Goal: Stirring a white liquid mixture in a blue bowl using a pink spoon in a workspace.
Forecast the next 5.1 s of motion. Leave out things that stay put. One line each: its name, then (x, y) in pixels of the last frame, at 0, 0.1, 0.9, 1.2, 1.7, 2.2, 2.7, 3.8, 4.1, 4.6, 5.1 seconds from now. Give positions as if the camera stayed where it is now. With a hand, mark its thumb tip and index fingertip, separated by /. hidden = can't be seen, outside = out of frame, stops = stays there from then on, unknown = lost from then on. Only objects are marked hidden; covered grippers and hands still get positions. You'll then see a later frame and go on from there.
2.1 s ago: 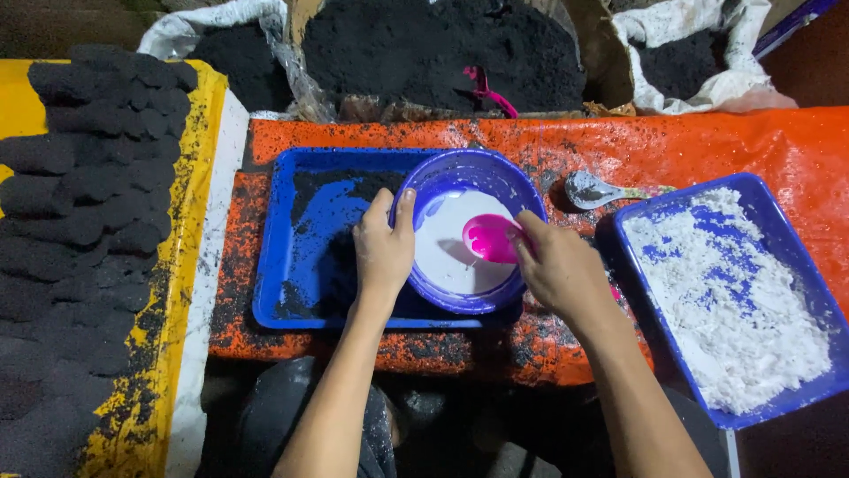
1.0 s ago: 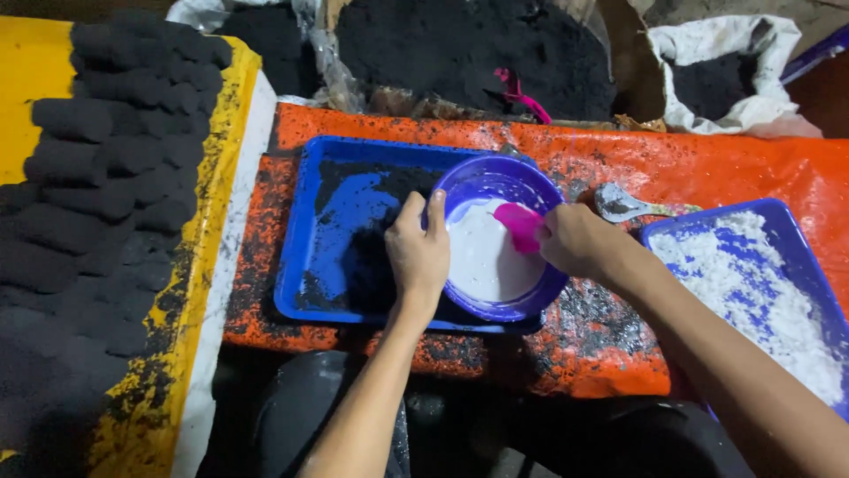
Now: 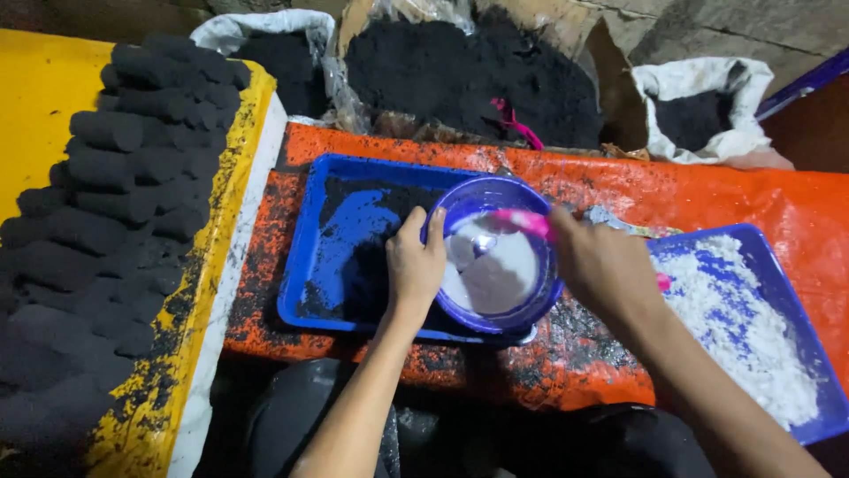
pink plastic spoon: (541, 227) (547, 226) (485, 252) (485, 292) (535, 233) (516, 268) (494, 286) (503, 241) (472, 278) (538, 267) (599, 224)
right hand: (558, 251)/(554, 239) (565, 237)/(561, 226) (499, 267)/(496, 273) (504, 300)/(501, 292) (557, 253)/(559, 244) (549, 281)/(552, 280) (494, 302)/(503, 327) (502, 267)/(505, 275) (492, 305)/(497, 307) (562, 278)/(546, 253) (630, 228)/(636, 218)

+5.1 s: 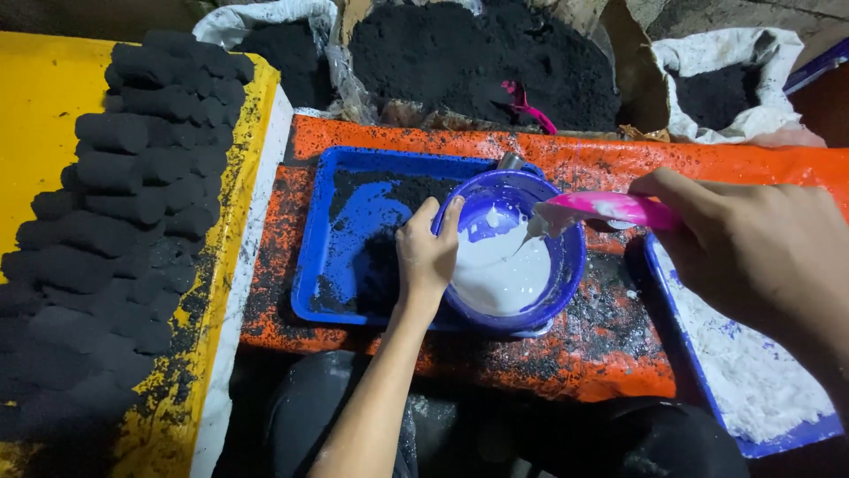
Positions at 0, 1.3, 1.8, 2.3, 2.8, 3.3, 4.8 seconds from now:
pink plastic spoon: (617, 210) (646, 197) (653, 196) (547, 212) (517, 240) (555, 220) (489, 249)
right hand: (652, 213)/(657, 202) (667, 195)/(670, 185) (664, 203)/(687, 188) (578, 233)/(558, 201) (545, 253)/(526, 229) (577, 240)/(566, 217) (514, 271)/(504, 251)

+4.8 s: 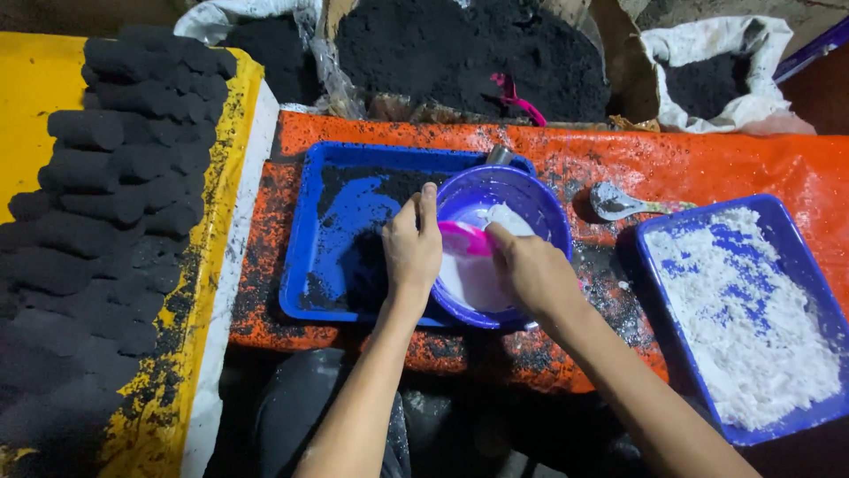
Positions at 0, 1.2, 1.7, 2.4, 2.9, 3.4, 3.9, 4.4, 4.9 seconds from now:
pink plastic spoon: (478, 243) (517, 242) (519, 288) (480, 265) (536, 284) (523, 240) (525, 297) (530, 256) (510, 302)
left hand: (438, 189)/(439, 222) (444, 194)/(438, 225) (441, 194)/(437, 227) (440, 195)/(435, 219) (447, 192)/(442, 219) (453, 198)/(437, 230) (450, 199)/(435, 232) stops
right hand: (503, 264)/(492, 245) (543, 248)/(518, 226) (562, 298)/(526, 274) (515, 281)/(483, 249) (567, 283)/(533, 258) (546, 268)/(535, 237) (567, 321)/(541, 292) (560, 285)/(547, 265) (533, 327)/(529, 315)

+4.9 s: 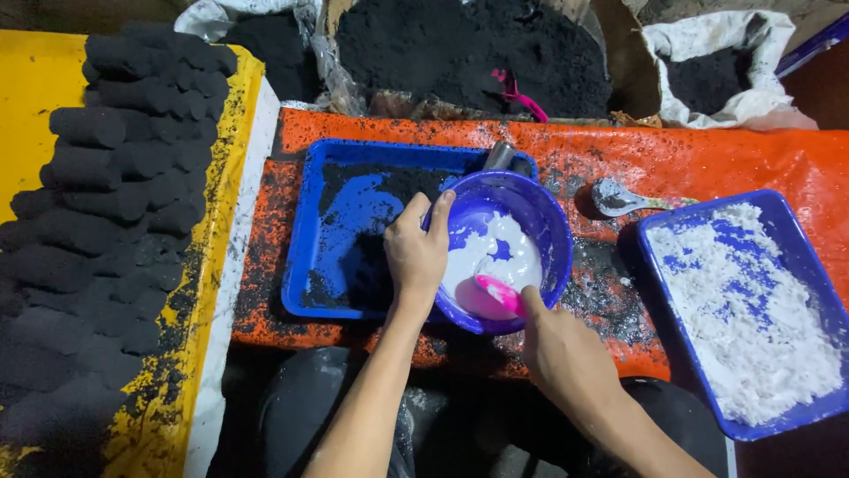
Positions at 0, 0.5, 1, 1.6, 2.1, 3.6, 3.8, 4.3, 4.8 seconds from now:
pink plastic spoon: (511, 299) (547, 275) (615, 221) (738, 176) (545, 238) (534, 230) (542, 224) (526, 247) (533, 241)
right hand: (534, 323)/(530, 311) (563, 294)/(558, 298) (632, 244)/(647, 243) (722, 202)/(720, 176) (561, 255)/(562, 247) (545, 247)/(527, 245) (556, 245)/(531, 242) (543, 261)/(524, 255) (554, 250)/(535, 249)

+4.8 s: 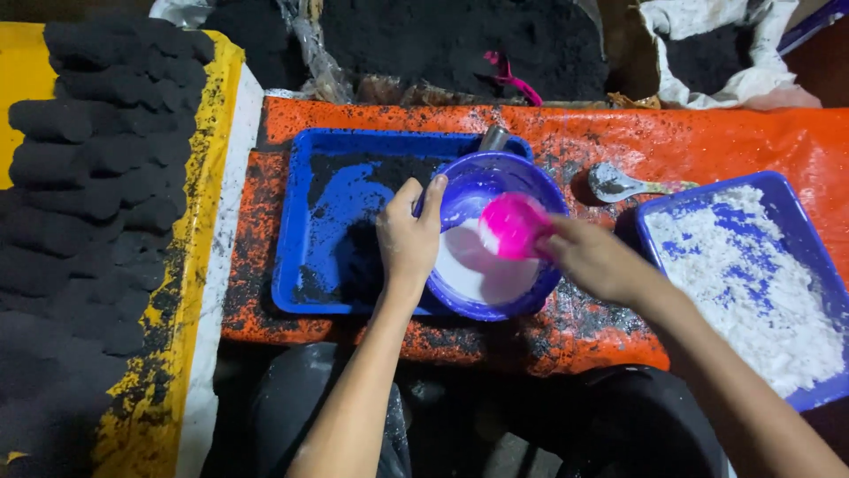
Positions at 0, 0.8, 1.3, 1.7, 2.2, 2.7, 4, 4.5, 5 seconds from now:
blue-purple bowl: (492, 236) (501, 236) (502, 232) (519, 227) (501, 234) (497, 234) (493, 232) (500, 230) (501, 224)
pink plastic spoon: (525, 230) (541, 212) (537, 212) (535, 211) (532, 210) (509, 256) (524, 247) (503, 260) (501, 245)
left hand: (441, 182)/(425, 220) (435, 185)/(421, 222) (433, 173)/(421, 211) (472, 170)/(459, 209) (441, 183)/(429, 217) (440, 182)/(431, 217) (440, 178)/(430, 216) stops

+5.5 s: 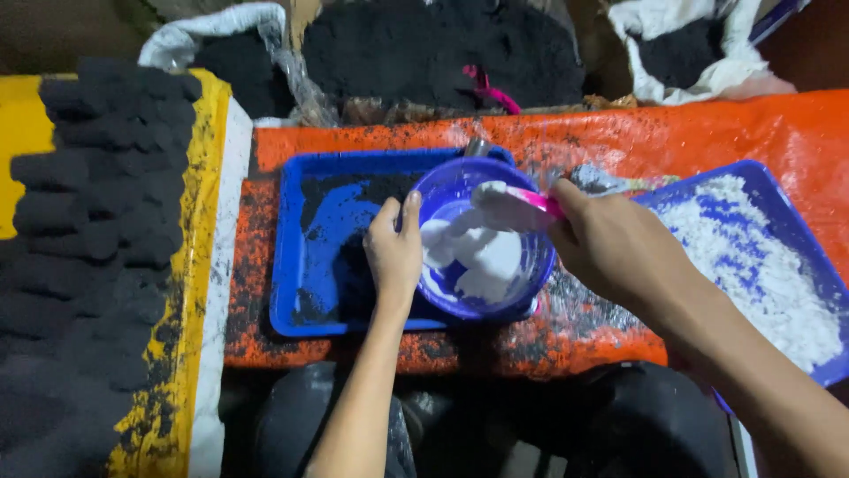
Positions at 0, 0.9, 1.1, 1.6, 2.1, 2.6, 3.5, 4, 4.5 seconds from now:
pink plastic spoon: (531, 206) (576, 161) (588, 149) (567, 154) (543, 196) (548, 202) (538, 218) (535, 201) (532, 223)
right hand: (554, 227)/(561, 214) (616, 189)/(594, 183) (608, 176)/(603, 190) (577, 190)/(548, 146) (572, 202)/(569, 186) (553, 215)/(575, 196) (524, 229)/(557, 222) (551, 211)/(546, 202) (536, 240)/(566, 224)

